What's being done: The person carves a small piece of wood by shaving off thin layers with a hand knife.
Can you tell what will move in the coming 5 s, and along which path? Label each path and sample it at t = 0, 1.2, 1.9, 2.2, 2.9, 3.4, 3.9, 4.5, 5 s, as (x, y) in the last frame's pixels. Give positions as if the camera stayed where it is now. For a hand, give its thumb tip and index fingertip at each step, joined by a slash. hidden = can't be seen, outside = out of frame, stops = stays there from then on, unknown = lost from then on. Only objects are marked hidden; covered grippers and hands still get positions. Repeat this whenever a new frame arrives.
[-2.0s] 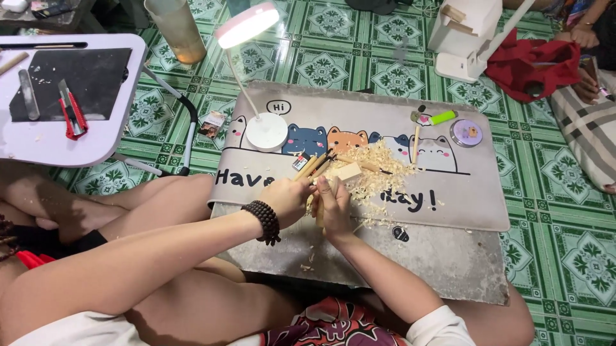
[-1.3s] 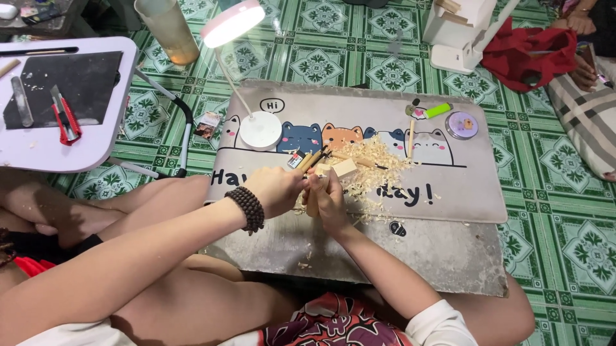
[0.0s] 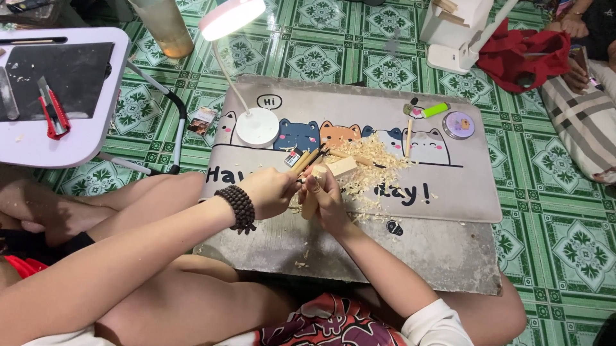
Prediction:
small wooden carving stick: (311, 195) (315, 207) (317, 200) (316, 195) (315, 197) stops

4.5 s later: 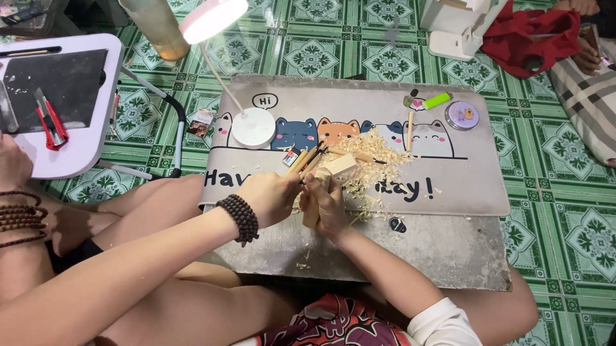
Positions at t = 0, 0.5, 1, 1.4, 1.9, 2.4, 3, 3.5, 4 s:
black-handled carving knife: (299, 182) (300, 182) (303, 182) (298, 180) (292, 171) (293, 179) (289, 187) (290, 188) (298, 187)
left hand: (293, 191)/(289, 189) (295, 192)/(291, 195) (299, 191)/(293, 192) (298, 188)/(292, 194) (291, 178)/(284, 184) (292, 184)/(285, 190) (288, 190)/(280, 197) stops
right hand: (307, 171)/(313, 181) (312, 171)/(309, 182) (314, 172)/(310, 185) (304, 176)/(310, 184) (309, 173)/(313, 177) (297, 179)/(304, 179) (295, 182)/(300, 182) (297, 180)/(301, 186) (303, 176)/(303, 188)

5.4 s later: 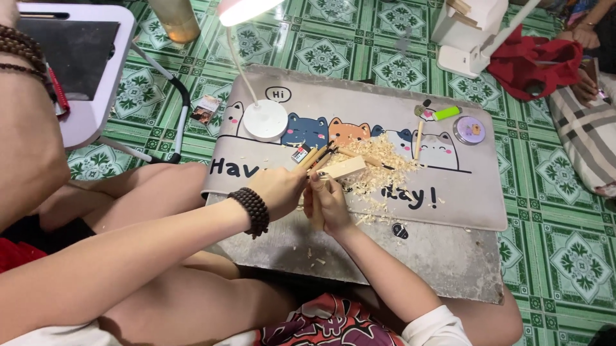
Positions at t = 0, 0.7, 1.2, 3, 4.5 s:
small wooden carving stick: (318, 205) (326, 193) (322, 188) (311, 181) (327, 191)
black-handled carving knife: (307, 178) (315, 178) (314, 174) (302, 162) (309, 180)
left hand: (300, 183)/(300, 180) (330, 200)/(325, 186) (327, 193)/(315, 186) (311, 176)/(300, 180) (308, 187)/(303, 187)
right hand: (313, 173)/(311, 189) (349, 182)/(337, 159) (355, 175)/(329, 168) (372, 250)/(400, 302) (315, 187)/(318, 172)

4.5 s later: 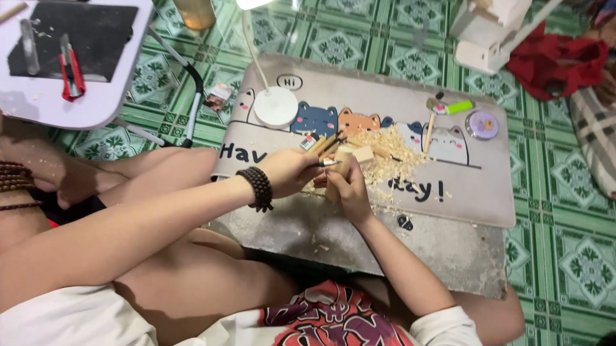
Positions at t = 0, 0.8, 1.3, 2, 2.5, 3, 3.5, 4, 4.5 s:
small wooden carving stick: (338, 176) (342, 177) (342, 178) (335, 179) (333, 184) (335, 186) (332, 187) (332, 186) (338, 183)
left hand: (319, 171)/(314, 171) (317, 173)/(312, 175) (317, 174)/(317, 171) (318, 175)/(316, 174) (303, 178)/(313, 166) (310, 179)/(316, 173) (306, 177)/(313, 170) (318, 171)/(318, 170) (322, 171)/(320, 172)
right hand: (326, 172)/(329, 157) (330, 170)/(332, 157) (331, 167)/(335, 170) (330, 165)/(332, 159) (331, 166)/(331, 173) (332, 167)/(333, 169) (334, 167)/(334, 173) (338, 162)/(338, 172) (336, 158)/(337, 166)

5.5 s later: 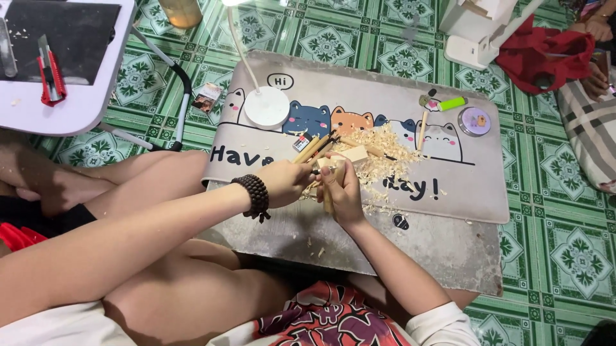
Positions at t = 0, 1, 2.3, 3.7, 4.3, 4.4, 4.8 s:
right hand: (324, 165)/(328, 155) (326, 162)/(329, 165) (321, 162)/(323, 178) (316, 169)/(319, 171) (317, 165)/(322, 181) stops

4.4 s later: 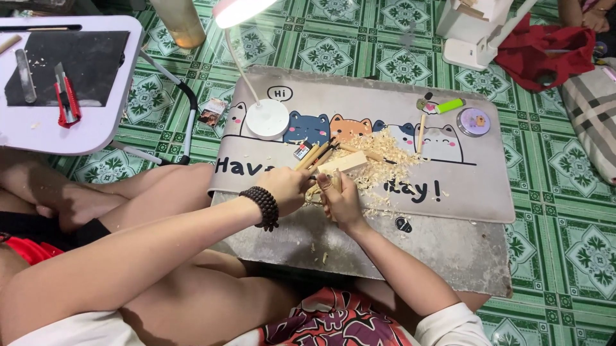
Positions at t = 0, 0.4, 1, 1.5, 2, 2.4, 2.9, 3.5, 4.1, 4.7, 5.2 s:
right hand: (320, 172)/(325, 187) (322, 169)/(325, 186) (322, 167)/(323, 185) (323, 168)/(324, 185) (317, 174)/(323, 175) (322, 174)/(321, 166) (324, 173)/(326, 181) (321, 170)/(323, 180) (318, 170)/(321, 184) stops

